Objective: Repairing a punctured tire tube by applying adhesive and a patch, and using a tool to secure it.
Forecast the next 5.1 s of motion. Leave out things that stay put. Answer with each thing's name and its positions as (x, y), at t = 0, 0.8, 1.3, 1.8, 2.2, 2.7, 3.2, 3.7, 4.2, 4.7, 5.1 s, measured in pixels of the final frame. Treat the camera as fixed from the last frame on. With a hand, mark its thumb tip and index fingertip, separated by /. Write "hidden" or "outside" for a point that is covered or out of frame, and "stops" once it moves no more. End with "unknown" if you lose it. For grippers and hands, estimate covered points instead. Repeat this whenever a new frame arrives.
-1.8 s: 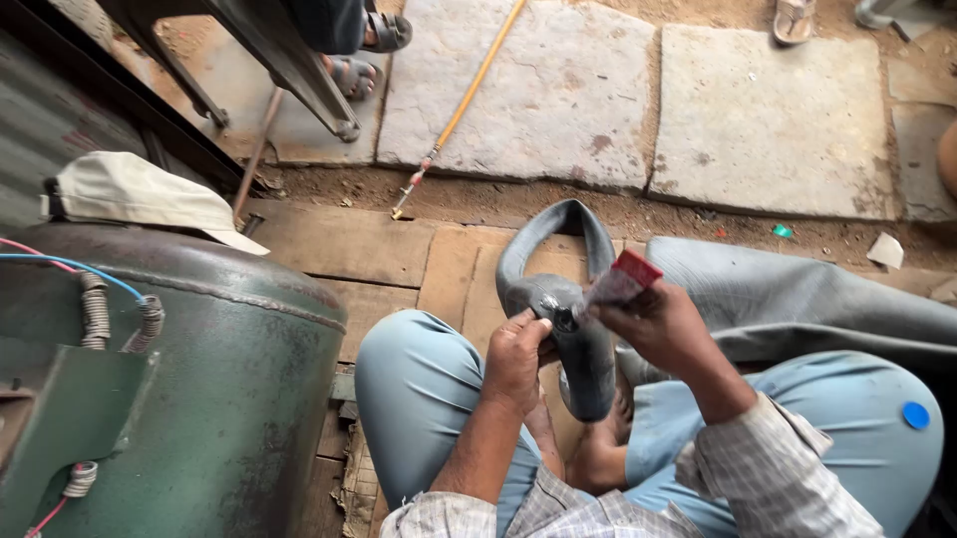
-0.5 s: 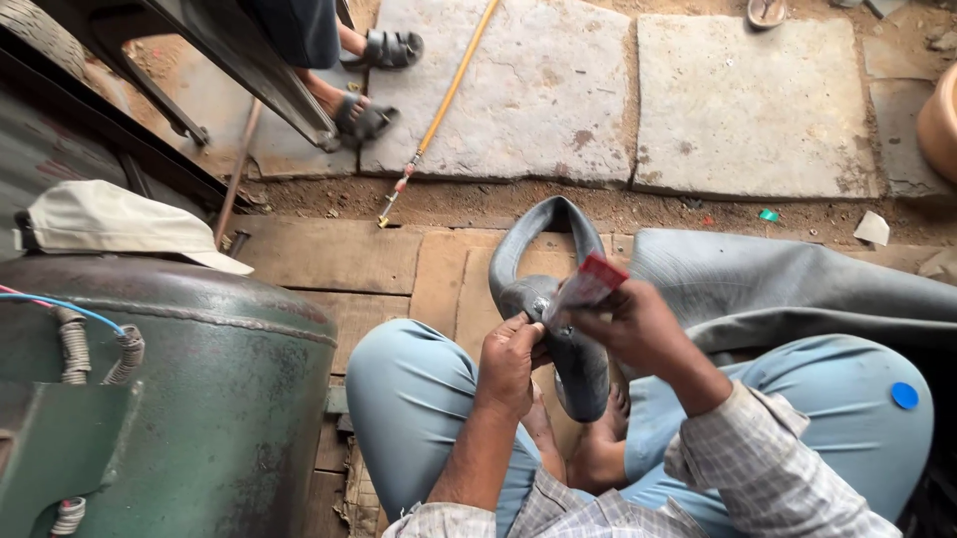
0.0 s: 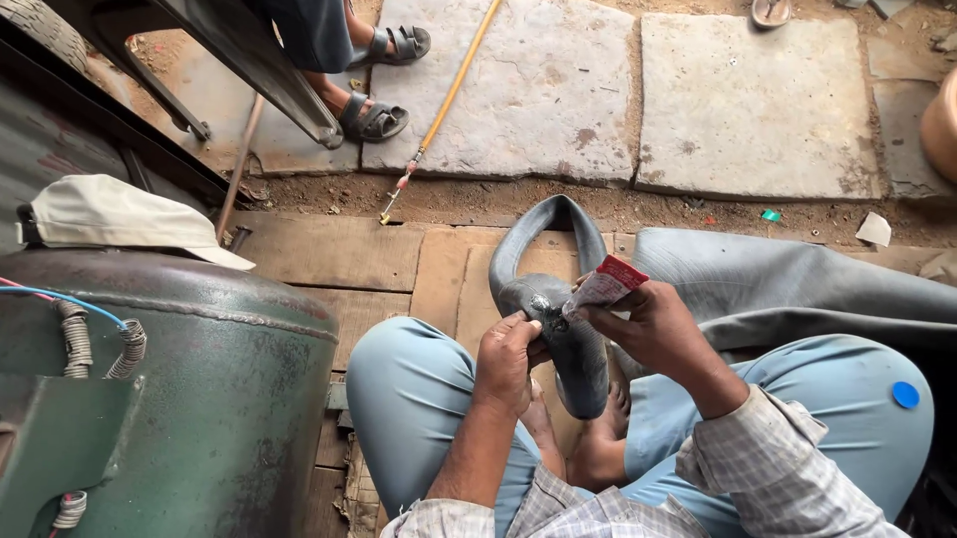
red and silver adhesive tube: (606, 285) (608, 284) (585, 291) (591, 290) (612, 276) (597, 285) (588, 299) (586, 295) (604, 284) (588, 295) (582, 298)
right hand: (585, 319)/(580, 305) (583, 315)/(578, 306) (566, 320)/(565, 308) (576, 319)/(572, 307) (584, 316)/(582, 301) (578, 312)/(577, 295) (577, 329)/(573, 311) (569, 324)/(565, 306) (579, 319)/(575, 304) (573, 324)/(569, 308) (567, 327)/(566, 312)

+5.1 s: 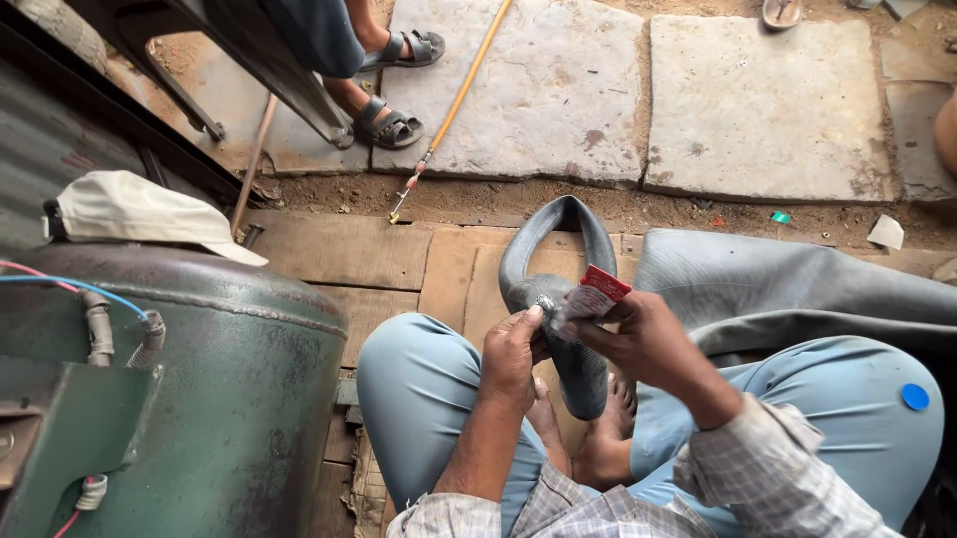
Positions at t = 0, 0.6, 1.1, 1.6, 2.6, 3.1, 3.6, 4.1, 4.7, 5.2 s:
grey rubber inner tube: (558, 303) (562, 302) (557, 306) (543, 303) (559, 323) (563, 321) (558, 313) (554, 315) (561, 310) (575, 311)
red and silver adhesive tube: (591, 296) (611, 283) (784, 259) hidden hidden hidden hidden hidden hidden hidden
round blue-backed tire patch: (915, 398) (915, 398) (915, 398) (915, 398) (915, 398) (915, 398) (848, 367) hidden hidden (852, 319)
left hand: (535, 309)/(554, 312) (532, 309)/(551, 312) (527, 309)/(546, 311) (510, 304)/(529, 305) (512, 301)/(528, 302) (520, 302)/(534, 303) (523, 308)/(539, 310) (522, 313)/(539, 316) (527, 304)/(547, 307) (537, 309)/(560, 316)
right hand: (575, 325)/(574, 310) (592, 312)/(594, 300) (779, 270)/(758, 262) unknown

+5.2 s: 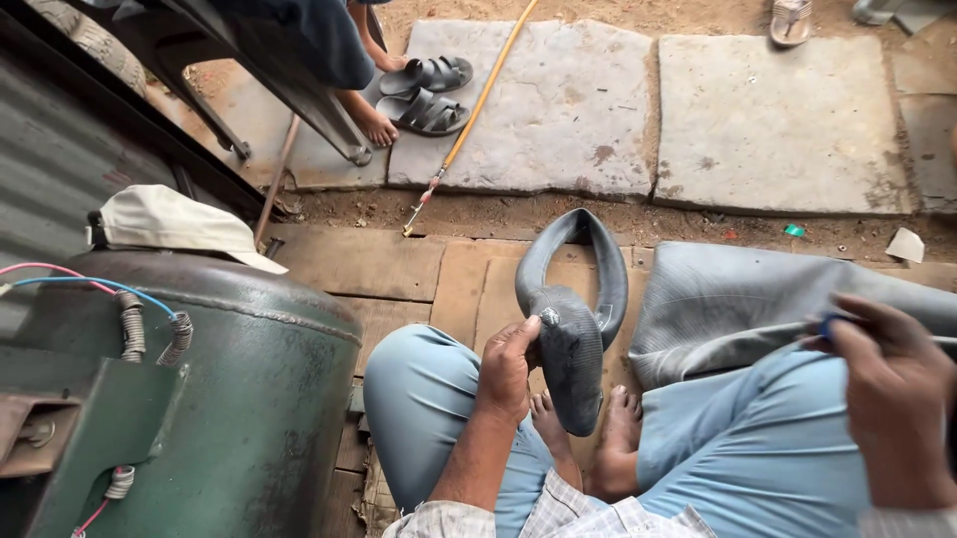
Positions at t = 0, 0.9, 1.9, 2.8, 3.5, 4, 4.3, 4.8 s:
grey rubber inner tube: (568, 321) (578, 283) stops
round blue-backed tire patch: (828, 326) (626, 279) (614, 301) (610, 306) (601, 308) (598, 311) stops
left hand: (530, 319)/(553, 326) (582, 317)/(582, 296) (596, 329)/(559, 288) (597, 330)/(559, 289) (591, 332)/(550, 294) (586, 333)/(550, 293) (585, 334)/(553, 290) (589, 336)/(570, 291)
right hand: (841, 323)/(839, 306) (641, 312)/(630, 305) (623, 318)/(615, 319) (619, 320)/(614, 320) (610, 327)/(599, 316) (606, 327)/(595, 324) (605, 332)/(594, 329) (602, 331)/(600, 334)

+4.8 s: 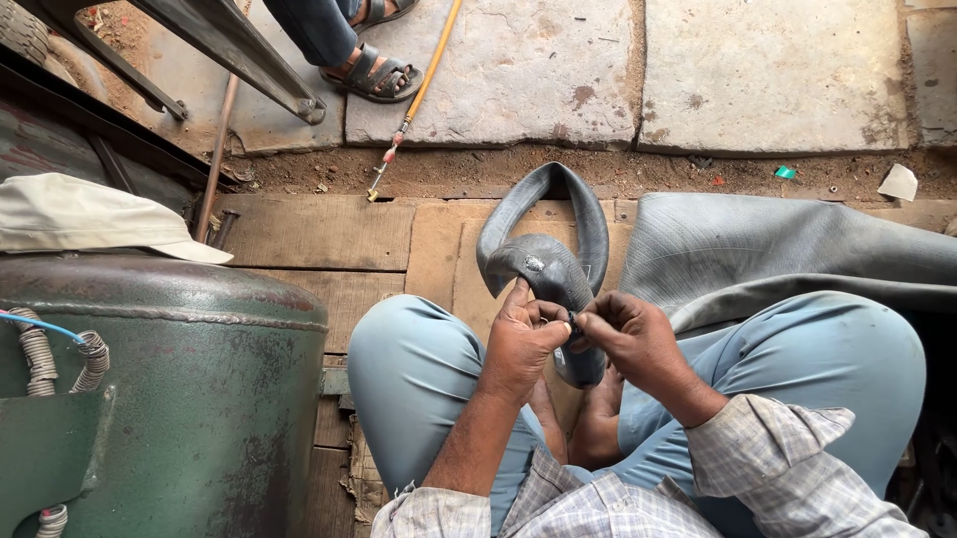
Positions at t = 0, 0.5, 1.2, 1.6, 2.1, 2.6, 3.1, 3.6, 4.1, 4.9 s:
round blue-backed tire patch: (576, 324) (565, 314) (575, 324) (593, 314) (585, 324) (580, 317) (579, 321) (589, 318) (584, 320) (588, 307)
right hand: (583, 318)/(581, 321) (778, 285)/(767, 296) (596, 321)/(585, 314) (608, 319)/(596, 304) (598, 322)/(585, 309) (601, 314)/(587, 310) (591, 320)/(584, 316) (597, 313)/(595, 314) (596, 313)/(585, 303) (601, 309)/(602, 301)

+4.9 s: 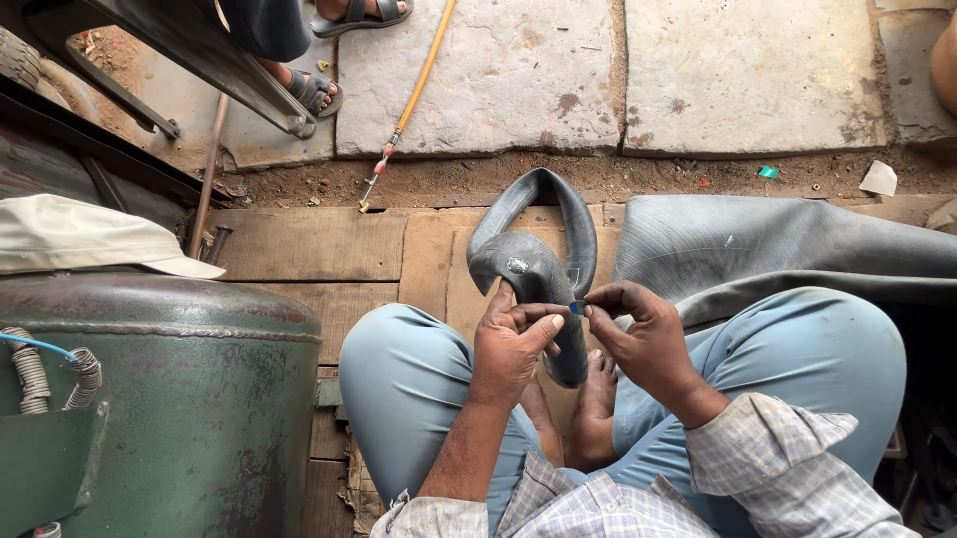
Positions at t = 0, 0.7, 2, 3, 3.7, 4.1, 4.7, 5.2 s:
grey rubber inner tube: (535, 269) (533, 271) (551, 292) (578, 287) (568, 287) (570, 286) (568, 296) (571, 295)
round blue-backed tire patch: (576, 309) (560, 318) (609, 256) (602, 245) (590, 242) (593, 236) (580, 240) (579, 235)
left hand: (557, 317)/(530, 273) (549, 317)/(513, 274) (516, 296)/(529, 292) (559, 296)/(567, 292) (536, 288)/(560, 280) (537, 289)/(555, 284) (577, 353)/(582, 316) (577, 353)/(588, 319)
right hand: (588, 310)/(589, 303) (592, 311)/(591, 302) (625, 265)/(618, 251) (610, 252)/(611, 250) (596, 250)/(598, 245) (601, 246)/(605, 242) (589, 244)/(590, 243) (589, 240)/(591, 241)

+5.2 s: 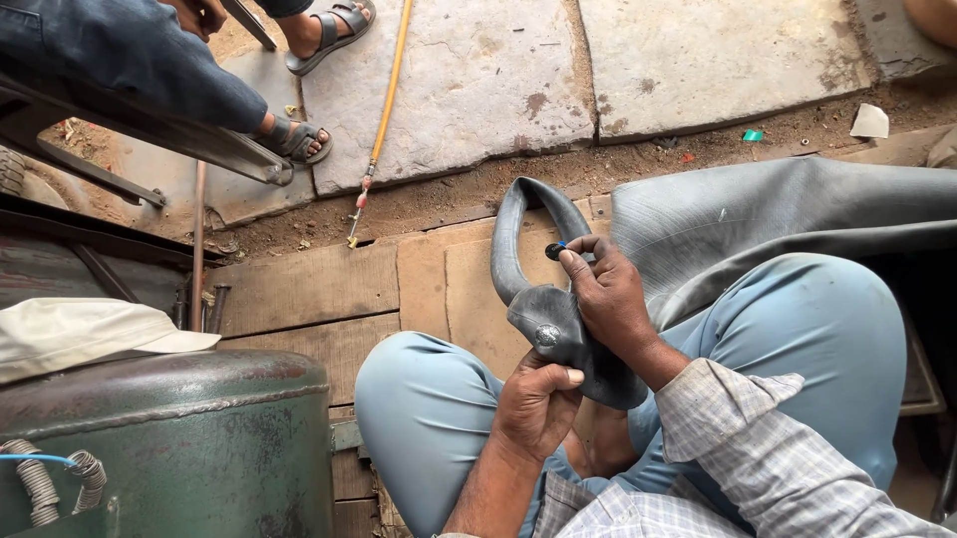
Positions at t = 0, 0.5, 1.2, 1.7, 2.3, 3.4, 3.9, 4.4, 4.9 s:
grey rubber inner tube: (556, 314) (552, 318) (536, 317) (532, 316) (531, 316) (527, 315) stops
round blue-backed tire patch: (555, 250) (552, 250) (572, 319) (558, 330) (553, 337) (543, 337) (541, 339) (538, 341) hidden
left hand: (572, 375)/(577, 336) (566, 373)/(574, 334) (546, 370)/(546, 324) (547, 371)/(546, 325) (548, 372)/(546, 325) (547, 352)/(547, 332) (543, 349)/(544, 333) (541, 349)/(542, 332) (531, 339)/(529, 332)
right hand: (565, 253)/(568, 253) (562, 253)/(564, 253) (590, 312)/(587, 313) (573, 328)/(571, 329) (566, 334)/(567, 333) (561, 337)/(561, 336) (559, 338)/(560, 330) (568, 327)/(568, 324) (604, 285)/(620, 228)

